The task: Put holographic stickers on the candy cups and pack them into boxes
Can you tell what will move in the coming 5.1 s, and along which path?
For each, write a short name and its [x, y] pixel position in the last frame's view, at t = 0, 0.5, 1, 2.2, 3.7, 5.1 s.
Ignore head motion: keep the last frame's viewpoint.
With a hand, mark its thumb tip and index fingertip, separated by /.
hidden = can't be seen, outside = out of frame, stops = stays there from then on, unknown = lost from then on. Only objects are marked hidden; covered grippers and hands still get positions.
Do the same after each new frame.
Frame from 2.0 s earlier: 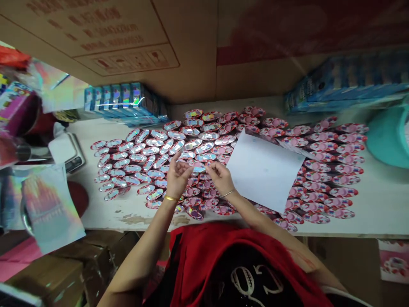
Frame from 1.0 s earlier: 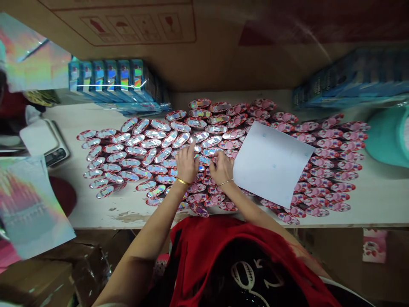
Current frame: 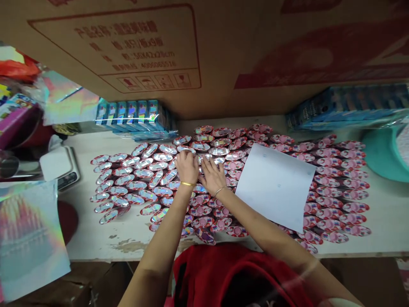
small holographic sticker: hidden hidden [189, 174] [201, 202] hidden hidden
left hand: [197, 156]/[195, 156] [178, 155]/[180, 159] [174, 179]/[174, 180] [193, 203]/[188, 202] [197, 159]/[196, 160] [199, 160]/[198, 160]
right hand: [199, 175]/[200, 160] [197, 175]/[200, 160] [211, 175]/[206, 169] [209, 199]/[208, 198] [205, 169]/[203, 157] [205, 169]/[203, 157]

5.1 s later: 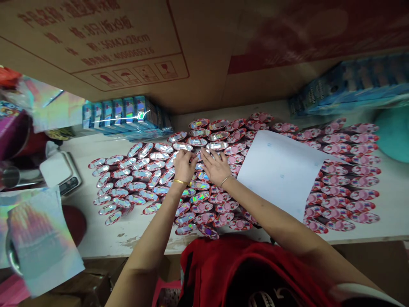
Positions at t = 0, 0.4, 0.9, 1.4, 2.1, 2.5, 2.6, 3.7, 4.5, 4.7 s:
white-backed holographic sticker sheet: [281, 173] [281, 173] [281, 173] [281, 173] [272, 163] hidden hidden [274, 212] [286, 207] [280, 205]
left hand: [196, 157]/[195, 157] [199, 156]/[197, 154] [199, 156]/[198, 155] [194, 156]/[191, 155] [198, 143]/[205, 131] unknown
right hand: [204, 166]/[200, 153] [203, 165]/[201, 153] [204, 165]/[201, 152] [204, 165]/[201, 152] [255, 143]/[276, 113] unknown

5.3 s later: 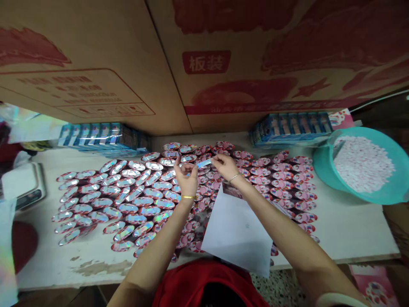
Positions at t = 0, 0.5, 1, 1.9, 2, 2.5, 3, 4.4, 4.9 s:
white-backed holographic sticker sheet: [239, 229] [239, 229] [239, 229] [239, 229] [239, 229] [239, 229] [240, 228] [239, 219] [235, 219]
small holographic sticker: [204, 164] [202, 158] [197, 152] [201, 149] [202, 150] hidden hidden hidden hidden
small holographic sticker: hidden hidden hidden hidden hidden hidden hidden [214, 185] [203, 171]
left hand: [197, 165]/[180, 155] [197, 162]/[187, 150] [192, 156]/[188, 159] [196, 151]/[195, 154] [197, 152]/[195, 154] [216, 154]/[217, 153] [228, 191]/[229, 189] [216, 191]/[208, 173] [196, 174]/[183, 164]
right hand: [211, 159]/[213, 165] [208, 154]/[208, 156] [204, 148]/[205, 155] [208, 145]/[208, 148] [207, 146]/[208, 148] [237, 146]/[236, 144] [242, 192]/[239, 194] [239, 182]/[237, 183] [211, 169]/[213, 173]

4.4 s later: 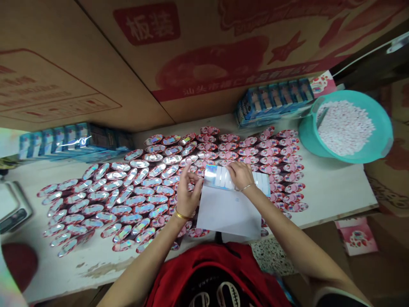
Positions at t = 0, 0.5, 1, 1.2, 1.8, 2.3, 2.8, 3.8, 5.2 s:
white-backed holographic sticker sheet: [231, 201] [227, 202] [227, 202] [227, 202] [227, 202] [227, 202] [227, 202] [233, 205] [243, 212]
small holographic sticker: [199, 173] [188, 161] stops
left hand: [202, 179]/[191, 162] [180, 166]/[166, 158] [178, 163]/[165, 156] [177, 162]/[162, 156] [180, 165]/[166, 152] [182, 165]/[171, 151] [174, 172]/[171, 173] [207, 181]/[205, 171] [210, 181]/[215, 167]
right hand: [227, 166]/[226, 168] [196, 158]/[199, 161] [192, 156]/[197, 161] [192, 153]/[195, 156] [193, 157]/[195, 160] [194, 157]/[194, 150] [187, 162]/[189, 165] [215, 167]/[213, 163] [221, 168]/[221, 171]

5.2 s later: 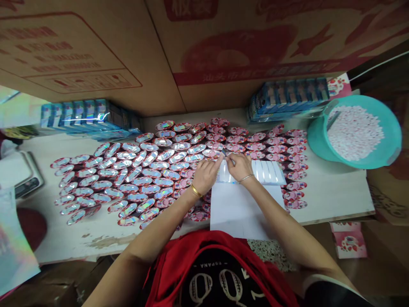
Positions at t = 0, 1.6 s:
white-backed holographic sticker sheet: [245, 200] [247, 184]
left hand: [216, 168]/[223, 155] [186, 166]/[182, 167]
right hand: [228, 158]/[226, 161] [199, 164]/[203, 161]

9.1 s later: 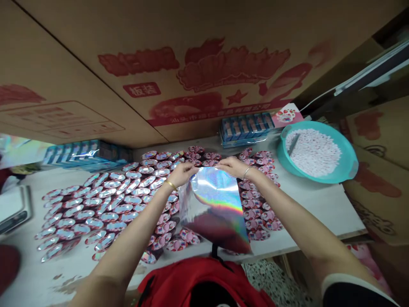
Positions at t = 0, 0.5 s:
full holographic foil sheet: [213, 207] [213, 198]
left hand: [201, 168]/[195, 175] [215, 159]/[213, 164]
right hand: [214, 167]/[221, 173] [224, 157]/[229, 163]

